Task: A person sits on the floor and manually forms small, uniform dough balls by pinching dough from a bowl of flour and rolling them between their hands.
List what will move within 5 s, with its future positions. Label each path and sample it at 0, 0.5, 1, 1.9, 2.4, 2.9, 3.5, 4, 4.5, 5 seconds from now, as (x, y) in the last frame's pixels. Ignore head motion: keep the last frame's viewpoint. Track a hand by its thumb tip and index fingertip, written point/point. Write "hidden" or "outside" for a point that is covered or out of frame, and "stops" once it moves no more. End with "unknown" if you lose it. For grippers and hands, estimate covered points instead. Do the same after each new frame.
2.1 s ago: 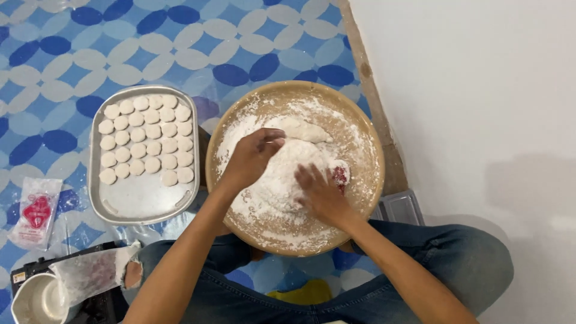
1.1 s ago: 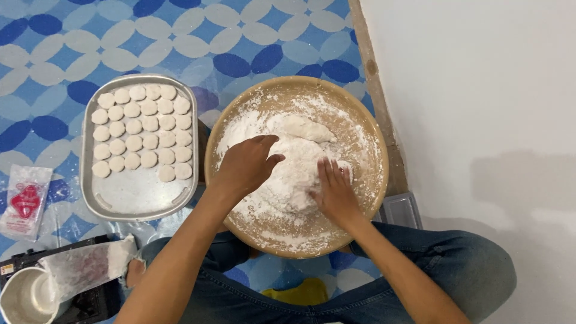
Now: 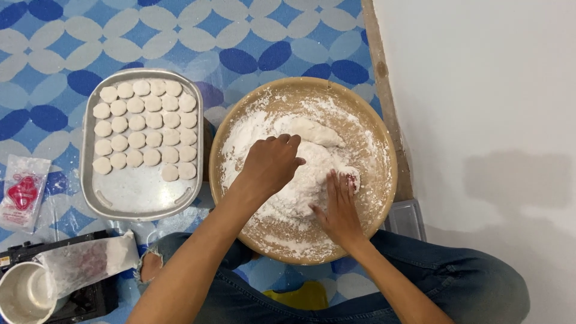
small dough piece: hidden hidden hidden hidden hidden (329, 160) (329, 157) (345, 156) (330, 164) (336, 150)
left hand: (297, 164)/(293, 148) (298, 166)/(293, 150) (298, 168)/(294, 152) (298, 167)/(293, 151) (295, 168)/(292, 153) (342, 167)/(340, 148) (335, 140)/(344, 139) (340, 143)/(353, 153) (349, 166)/(345, 158) (337, 154)/(337, 135)
right hand: (310, 205)/(324, 176) (311, 197)/(327, 166) (304, 187)/(316, 157) (305, 197)/(313, 168) (287, 198)/(288, 177) (324, 176)/(328, 150) (322, 171)/(329, 146) (341, 163)/(341, 146) (320, 180)/(320, 142) (336, 162)/(337, 135)

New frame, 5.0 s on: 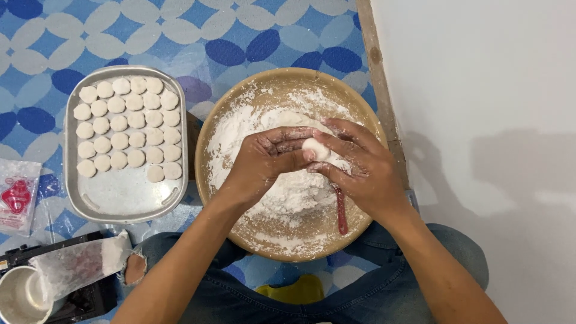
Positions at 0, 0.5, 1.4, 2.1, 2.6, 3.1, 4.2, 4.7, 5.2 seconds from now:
small dough piece: (314, 149) (315, 160) (315, 145) (314, 144) (311, 142) (304, 140) (309, 152) (310, 147) (301, 149)
left hand: (314, 154)/(316, 133) (325, 166)/(320, 127) (312, 146)/(306, 131) (309, 143)/(303, 128) (310, 155)/(306, 131) (302, 145)/(300, 123) (312, 155)/(306, 138) (301, 142)/(299, 130) (298, 142)/(296, 130)
right hand: (315, 162)/(314, 133) (309, 183)/(307, 140) (320, 154)/(324, 136) (321, 151)/(324, 131) (315, 154)/(321, 127) (312, 150)/(315, 126) (316, 149)/(316, 137) (324, 149)/(326, 127) (301, 169)/(307, 132)

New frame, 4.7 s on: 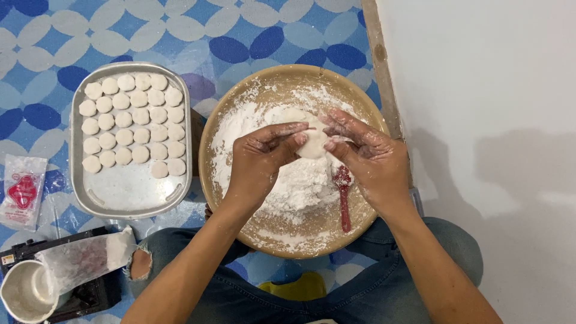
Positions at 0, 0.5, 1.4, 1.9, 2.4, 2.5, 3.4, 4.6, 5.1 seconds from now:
small dough piece: (314, 143) (305, 145) (309, 143) (311, 140) (316, 147) (318, 148) (306, 144) (284, 152) (212, 154)
left hand: (305, 138)/(303, 127) (302, 139)/(299, 127) (308, 144)/(301, 122) (311, 152)/(299, 121) (313, 156)/(304, 127) (312, 155)/(303, 131) (300, 142)/(295, 121) (282, 149)/(278, 133) (207, 167)/(194, 139)
right hand: (328, 146)/(330, 123) (305, 166)/(311, 129) (318, 145)/(322, 131) (326, 145)/(332, 126) (320, 150)/(319, 132) (321, 147)/(323, 128) (316, 148)/(319, 129) (293, 152)/(303, 128) (222, 157)/(227, 139)

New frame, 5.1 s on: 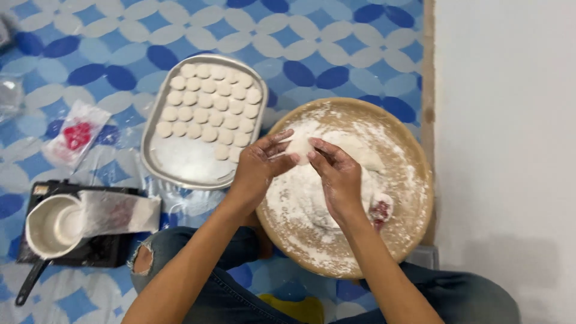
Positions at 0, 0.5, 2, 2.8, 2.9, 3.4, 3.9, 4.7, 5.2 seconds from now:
small dough piece: (300, 148) (216, 151) stops
large oblong dough lump: (360, 153) (360, 153) (360, 153) (358, 155) (353, 154) (371, 165) (369, 161) (374, 155) (380, 143)
left hand: (294, 157)/(286, 132) (218, 159)/(212, 141) (207, 163)/(207, 145) (358, 170)/(361, 163) (357, 174)/(362, 169) (365, 161)/(382, 157) (367, 153)/(371, 148) (362, 166)/(380, 145) (376, 149)/(377, 136)
right hand: (308, 153)/(313, 141) (218, 157)/(227, 143) (376, 227)/(376, 217) (384, 182)/(383, 170) (380, 181)/(378, 169) (371, 176)/(375, 165) (378, 178)/(380, 155) (383, 159)/(382, 151) (389, 154)/(395, 140)

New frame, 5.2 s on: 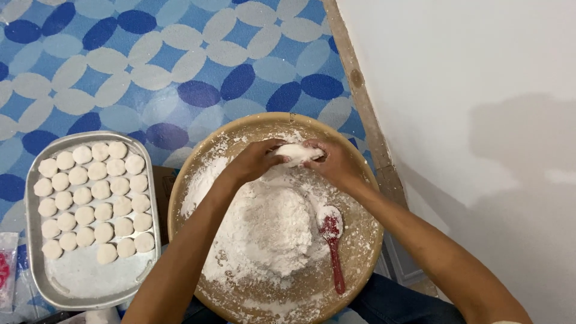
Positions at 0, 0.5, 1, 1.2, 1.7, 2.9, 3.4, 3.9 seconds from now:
large oblong dough lump: (296, 154) (304, 151) (296, 156) (289, 155) (289, 159) (305, 151) (296, 173) (290, 163)
left hand: (291, 166)/(290, 147) (303, 170)/(297, 135) (302, 166)/(297, 140) (301, 171)/(291, 134) (295, 172)/(289, 133) (294, 170)/(289, 142) (293, 182)/(293, 154) (294, 173)/(291, 147)
right hand: (305, 168)/(308, 146) (304, 166)/(308, 140) (297, 165)/(292, 152) (291, 164)/(285, 143) (296, 166)/(289, 154) (309, 162)/(315, 137) (304, 184)/(294, 163) (314, 168)/(309, 156)

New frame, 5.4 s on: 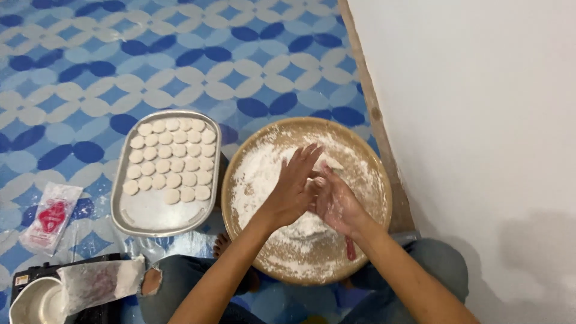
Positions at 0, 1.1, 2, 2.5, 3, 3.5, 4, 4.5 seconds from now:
small dough piece: (313, 186) (319, 194) hidden hidden (311, 205) (314, 204) (311, 202) (308, 200)
left hand: (313, 167)/(313, 146) (300, 202)/(304, 184) (290, 196)/(292, 186) (306, 216)/(309, 189) (299, 201)/(302, 184) (302, 209)/(303, 184) (294, 196)/(295, 174) (294, 195)/(299, 183)
right hand: (325, 164)/(308, 171) (318, 196)/(327, 180) (308, 215)/(318, 197) (323, 218)/(326, 190) (320, 217)/(321, 190) (329, 207)/(320, 202) (313, 226)/(301, 206) (321, 220)/(312, 199)

